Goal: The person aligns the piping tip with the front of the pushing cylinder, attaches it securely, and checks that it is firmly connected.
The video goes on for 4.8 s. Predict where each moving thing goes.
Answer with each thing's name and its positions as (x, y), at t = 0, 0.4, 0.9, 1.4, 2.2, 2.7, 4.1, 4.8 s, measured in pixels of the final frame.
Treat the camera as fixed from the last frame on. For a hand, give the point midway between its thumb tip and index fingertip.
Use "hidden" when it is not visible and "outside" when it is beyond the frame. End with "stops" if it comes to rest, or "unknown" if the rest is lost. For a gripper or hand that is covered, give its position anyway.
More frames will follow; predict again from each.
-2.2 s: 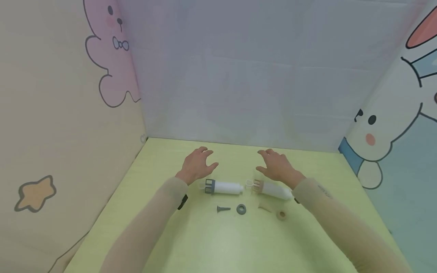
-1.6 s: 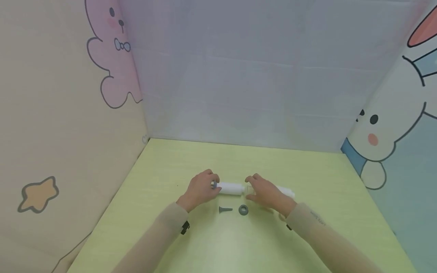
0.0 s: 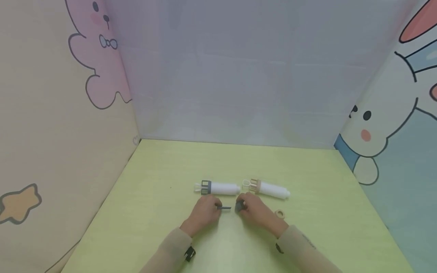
gray piping tip: (224, 208) (228, 204) (234, 201) (236, 201) (245, 200) (246, 199) (252, 195) (253, 191)
gray coupler ring: (239, 206) (240, 202) (240, 202) (241, 201) (239, 200) (240, 198) (245, 194) (246, 190)
left hand: (219, 209) (224, 205) (231, 202) (235, 203) (237, 201) (231, 196) (220, 186) (222, 189)
right hand: (238, 208) (237, 204) (237, 204) (238, 202) (236, 201) (237, 200) (243, 196) (243, 192)

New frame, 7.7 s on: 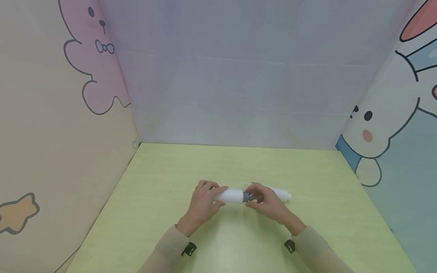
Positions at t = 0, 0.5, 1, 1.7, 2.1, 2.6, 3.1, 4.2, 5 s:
white piping cylinder with gray handle: (223, 196) (221, 197) (220, 196) (223, 197) (223, 196) (224, 195) (217, 201) (211, 204) (213, 198)
gray piping tip: (254, 198) (253, 197) (252, 196) (253, 197) (253, 196) (252, 195) (247, 198) (236, 204) (238, 202)
gray coupler ring: (246, 197) (245, 197) (244, 196) (246, 196) (246, 195) (245, 195) (239, 197) (231, 204) (230, 202)
left hand: (225, 196) (225, 196) (223, 195) (225, 195) (225, 195) (224, 194) (219, 197) (212, 203) (215, 199)
right hand: (244, 198) (244, 198) (244, 195) (243, 197) (243, 196) (242, 196) (236, 198) (229, 205) (236, 198)

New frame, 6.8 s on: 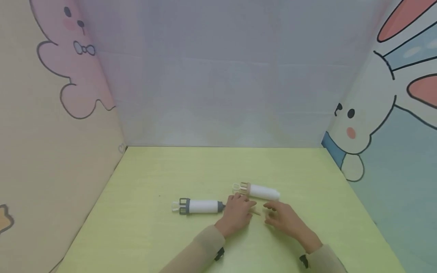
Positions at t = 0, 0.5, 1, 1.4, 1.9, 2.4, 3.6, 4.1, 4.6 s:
beige piping tip: (255, 212) (255, 213) (255, 213) (252, 208) (244, 202) (241, 199) (242, 199) (242, 199) (247, 199)
beige coupler ring: (270, 215) (270, 216) (270, 216) (268, 211) (264, 204) (257, 201) (247, 198) stops
left hand: (252, 209) (252, 210) (251, 211) (248, 207) (239, 201) (237, 200) (242, 200) stops
right hand: (264, 213) (267, 218) (267, 217) (266, 210) (260, 204) (254, 201) (245, 200) stops

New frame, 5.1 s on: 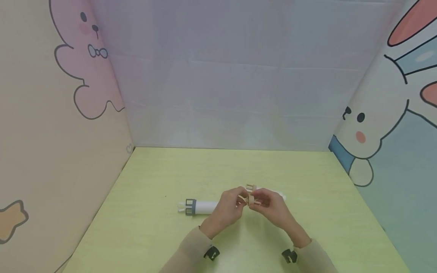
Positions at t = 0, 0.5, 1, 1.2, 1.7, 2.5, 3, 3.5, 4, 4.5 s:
white piping cylinder with beige handle: (259, 189) (259, 189) (259, 189) (259, 189) (259, 189) (259, 189) (259, 189) (259, 189) (268, 193) (269, 193)
beige piping tip: (256, 202) (256, 201) (258, 201) (259, 202) (260, 203) (264, 205) (271, 204) (276, 206) (280, 207) (282, 207)
beige coupler ring: (251, 199) (250, 200) (251, 200) (252, 200) (253, 201) (255, 202) (263, 202) (268, 203) (272, 203) (275, 204)
left hand: (245, 201) (244, 201) (246, 200) (248, 200) (250, 202) (252, 203) (252, 197) (257, 191) (267, 192) (267, 194)
right hand: (249, 201) (248, 201) (249, 201) (250, 201) (250, 203) (252, 203) (260, 203) (265, 203) (268, 204) (272, 204)

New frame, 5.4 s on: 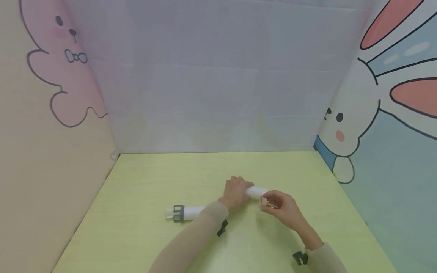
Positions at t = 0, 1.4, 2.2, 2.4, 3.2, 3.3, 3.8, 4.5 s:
white piping cylinder with beige handle: (253, 193) (229, 188) (228, 195) (227, 196) (223, 201) stops
beige piping tip: (271, 204) (271, 196) (263, 197) (263, 198) (257, 201) stops
beige coupler ring: (264, 201) (264, 195) (256, 196) (255, 197) (250, 200) stops
left hand: (251, 192) (231, 188) (232, 195) (231, 196) (227, 199) stops
right hand: (261, 203) (262, 195) (254, 197) (253, 197) (247, 201) stops

